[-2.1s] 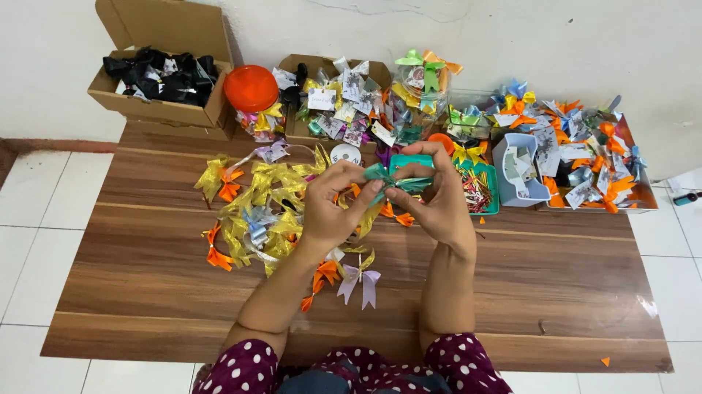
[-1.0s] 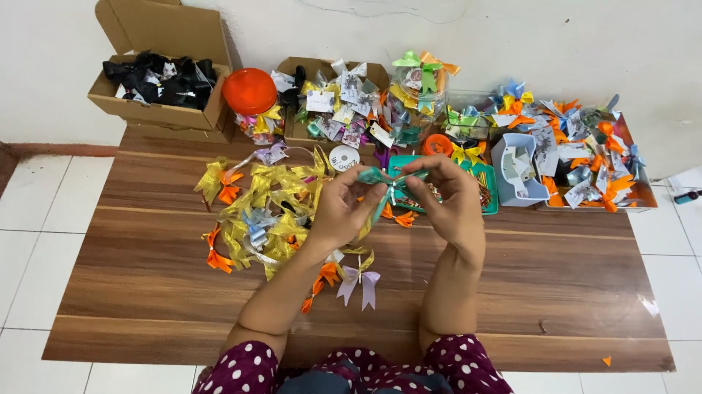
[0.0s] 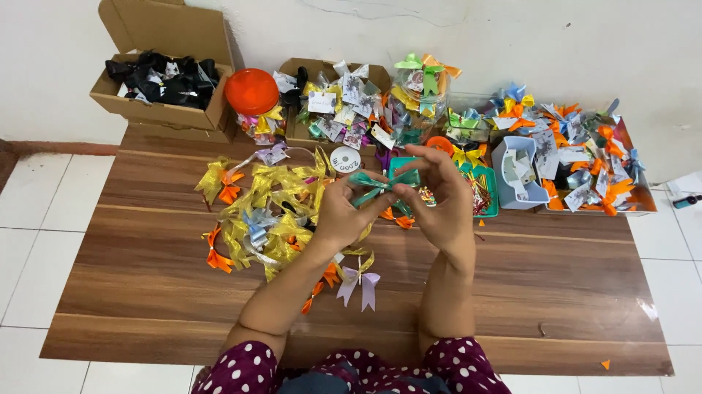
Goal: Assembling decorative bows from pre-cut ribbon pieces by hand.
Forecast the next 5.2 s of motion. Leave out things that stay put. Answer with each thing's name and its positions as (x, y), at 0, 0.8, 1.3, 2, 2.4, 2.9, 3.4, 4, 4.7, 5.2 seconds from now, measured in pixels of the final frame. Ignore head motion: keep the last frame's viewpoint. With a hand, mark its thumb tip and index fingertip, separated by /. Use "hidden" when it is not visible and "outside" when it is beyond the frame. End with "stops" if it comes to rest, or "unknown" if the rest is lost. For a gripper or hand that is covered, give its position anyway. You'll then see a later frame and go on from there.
teal ribbon bow: (387, 187) (387, 180) (380, 174) (373, 169) (368, 162) (377, 168) (378, 166) (377, 160) (376, 163) (368, 160)
pale printed paper tag: hidden hidden hidden hidden hidden hidden hidden hidden (521, 168) (496, 133)
left hand: (393, 199)/(387, 182) (385, 185)/(386, 186) (376, 172)/(378, 175) (371, 169)/(373, 171) (366, 164)/(366, 163) (373, 166)/(374, 166) (373, 165)/(374, 166) (372, 166)/(374, 158) (369, 171)/(373, 162) (363, 168)/(367, 171)
right hand: (397, 183)/(409, 147) (385, 183)/(414, 139) (375, 188)/(401, 139) (379, 184)/(401, 151) (407, 175)/(427, 137) (370, 182)/(404, 121) (401, 189)/(404, 137) (523, 170)/(524, 178) (529, 175)/(535, 174) (500, 131)/(509, 137)

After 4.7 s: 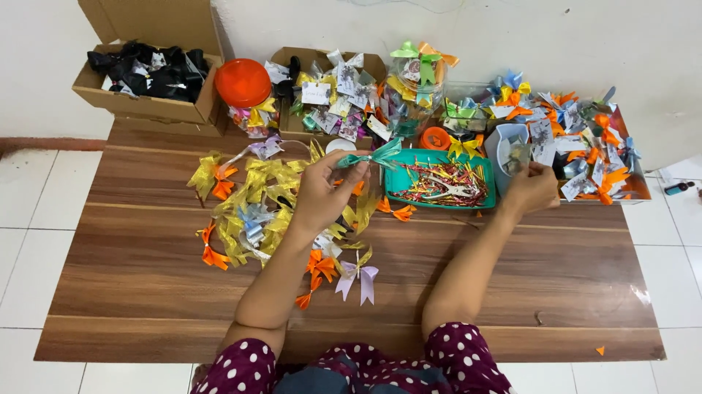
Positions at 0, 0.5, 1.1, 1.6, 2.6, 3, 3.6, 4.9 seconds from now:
teal ribbon bow: (372, 158) (364, 154) (343, 144) (344, 145) (361, 156) (377, 162) (366, 150) (385, 163)
pale printed paper tag: (516, 160) (494, 125) (367, 166) (368, 173) (377, 177) (389, 187) (390, 176) (392, 182)
left hand: (365, 166)/(368, 156) (359, 162)/(363, 166) (337, 155)/(343, 148) (336, 156)/(342, 152) (353, 167)/(356, 158) (369, 174)/(371, 160) (360, 166)/(358, 150) (378, 187)/(379, 163)
right hand: (524, 167)/(530, 166) (497, 123)/(507, 130) (399, 170)/(376, 176) (373, 175)/(381, 151) (376, 172)/(381, 165) (381, 167)/(395, 166) (384, 176)/(403, 139) (389, 169)/(409, 133)

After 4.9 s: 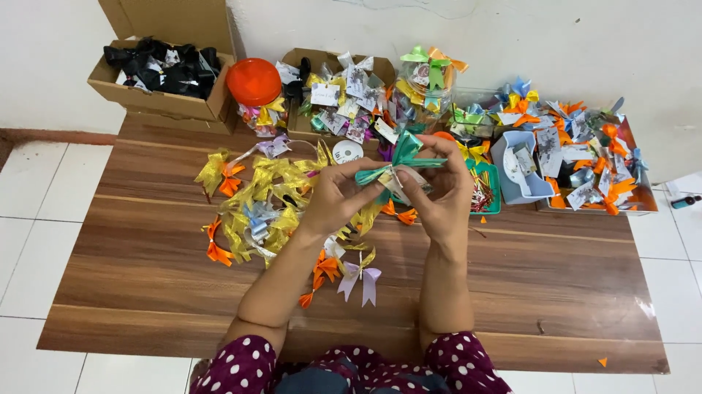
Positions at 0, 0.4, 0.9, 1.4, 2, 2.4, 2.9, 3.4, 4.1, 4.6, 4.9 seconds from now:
teal ribbon bow: (393, 165) (386, 164) (371, 152) (374, 156) (374, 159) (374, 158) (367, 154) (374, 163) (393, 173) (391, 172) (383, 173)
pale printed paper tag: (399, 184) (399, 184) (511, 159) (523, 167) hidden hidden hidden hidden hidden hidden hidden
gray-white printed paper tag: hidden hidden hidden hidden (526, 167) (525, 168) (439, 181) (384, 193) (396, 192) (396, 188) (386, 190)
left hand: (385, 189)/(387, 165) (380, 178)/(384, 169) (364, 163)/(366, 154) (372, 166)/(372, 156) (372, 168)/(372, 158) (371, 168)/(371, 158) (362, 163)/(365, 152) (370, 169)/(374, 159) (383, 188)/(391, 173) (387, 193)/(389, 171) (371, 175)/(382, 168)
right hand: (397, 171)/(418, 137) (391, 172)/(413, 137) (515, 151)/(524, 147) (519, 168)/(521, 182) (527, 181)/(525, 177) (541, 162)/(546, 163) (443, 170)/(457, 156) (388, 188)/(402, 181) (397, 174)/(444, 144) (396, 173)/(435, 141) (386, 173)/(422, 140)

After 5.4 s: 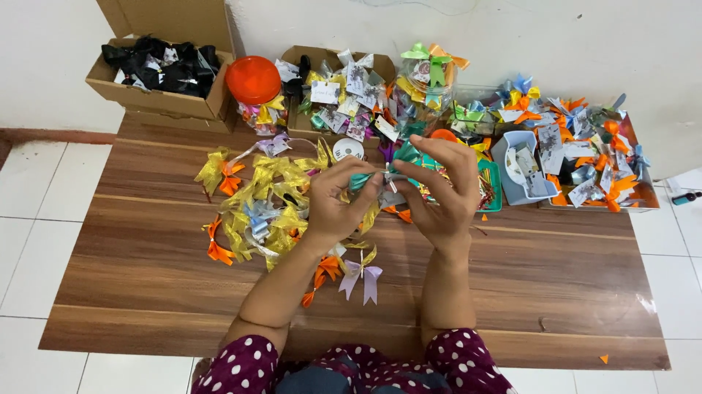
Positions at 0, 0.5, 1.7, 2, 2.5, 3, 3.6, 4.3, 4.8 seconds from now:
teal ribbon bow: (388, 175) (398, 193) (397, 182) (395, 188) (392, 187) (393, 182) (395, 178) (392, 180) (392, 166)
gray-white printed paper tag: (392, 195) (406, 209) (400, 199) (401, 203) (400, 202) (402, 195) (397, 196) (397, 195) (396, 186)
left hand: (379, 175)/(386, 177) (396, 193)/(401, 190) (392, 186)/(394, 183) (395, 188)/(397, 184) (395, 189)/(397, 185) (394, 183)/(395, 180) (392, 178)/(392, 182) (392, 182)/(391, 185) (385, 171)/(385, 178)
right hand: (387, 178)/(393, 165) (398, 186)/(409, 177) (403, 180)/(406, 168) (401, 177)/(401, 182) (400, 170)/(397, 175) (405, 172)/(396, 172) (397, 179)/(398, 172) (398, 175)/(402, 178) (421, 161)/(423, 140)

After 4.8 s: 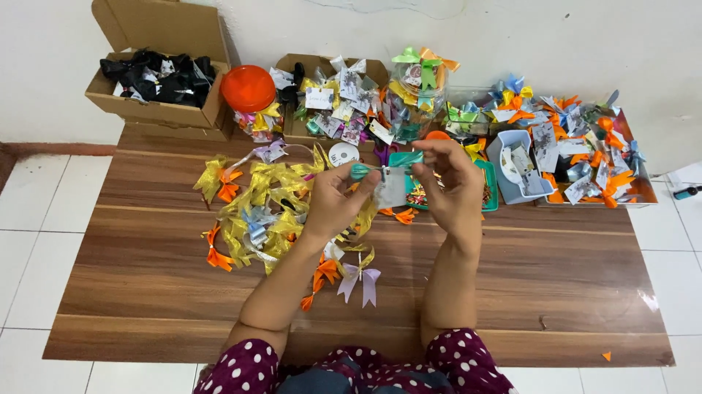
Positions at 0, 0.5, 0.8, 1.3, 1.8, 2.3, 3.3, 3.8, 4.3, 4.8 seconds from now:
teal ribbon bow: (386, 169) (395, 172) (388, 173) (386, 168) (385, 170) (382, 171) (358, 101) (350, 85) stops
gray-white printed paper tag: (391, 188) (402, 186) (394, 195) (386, 193) (382, 194) (385, 189) (363, 112) (354, 97) stops
left hand: (379, 174)/(380, 180) (382, 184)/(386, 172) (386, 180)/(389, 173) (380, 168)/(378, 173) (378, 171)/(376, 171) (373, 173)/(373, 180) (325, 141)/(321, 131) (317, 146)/(316, 135) stops
right hand: (415, 163)/(415, 142) (409, 157)/(418, 138) (389, 170)/(401, 160) (389, 176)/(394, 151) (382, 191)/(394, 134) (386, 187)/(399, 127) (375, 122)/(376, 113) (369, 119)/(367, 102) (379, 196)/(377, 182) (354, 192)/(342, 182)

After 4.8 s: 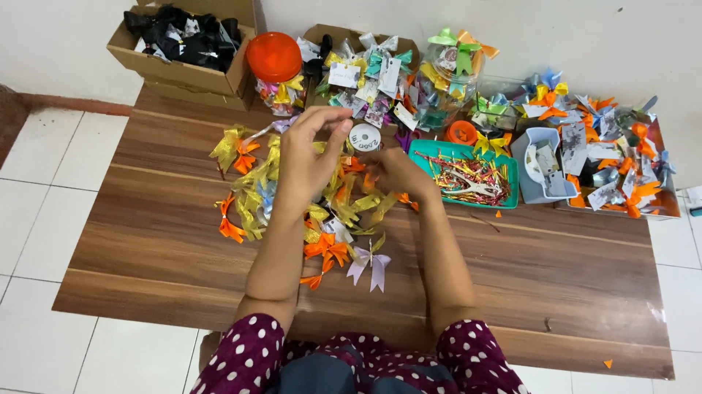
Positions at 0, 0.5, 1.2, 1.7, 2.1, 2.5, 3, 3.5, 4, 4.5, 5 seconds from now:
orange ribbon bow: (364, 172) (370, 167) (405, 154) (410, 177) (418, 173) (416, 185) (412, 174) (417, 190) (418, 181) (414, 161) (420, 167)
left hand: (349, 120)/(352, 115) (328, 99)/(337, 97) (409, 201)/(395, 175) (406, 180)/(402, 161) (411, 182)/(407, 172) (406, 184)/(414, 176) (411, 179)/(409, 177) (411, 194)/(411, 190) (415, 182)/(413, 180) (406, 166)/(402, 169) (417, 172)/(412, 174)
right hand: (374, 177)/(363, 166) (383, 172)/(379, 166) (436, 165)/(420, 161) (414, 188)/(422, 165) (424, 180)/(455, 147) (421, 179)/(434, 154) (421, 174)/(422, 165) (425, 185)/(422, 189) (419, 196)/(414, 200) (426, 166)/(461, 133) (418, 168)/(412, 178)

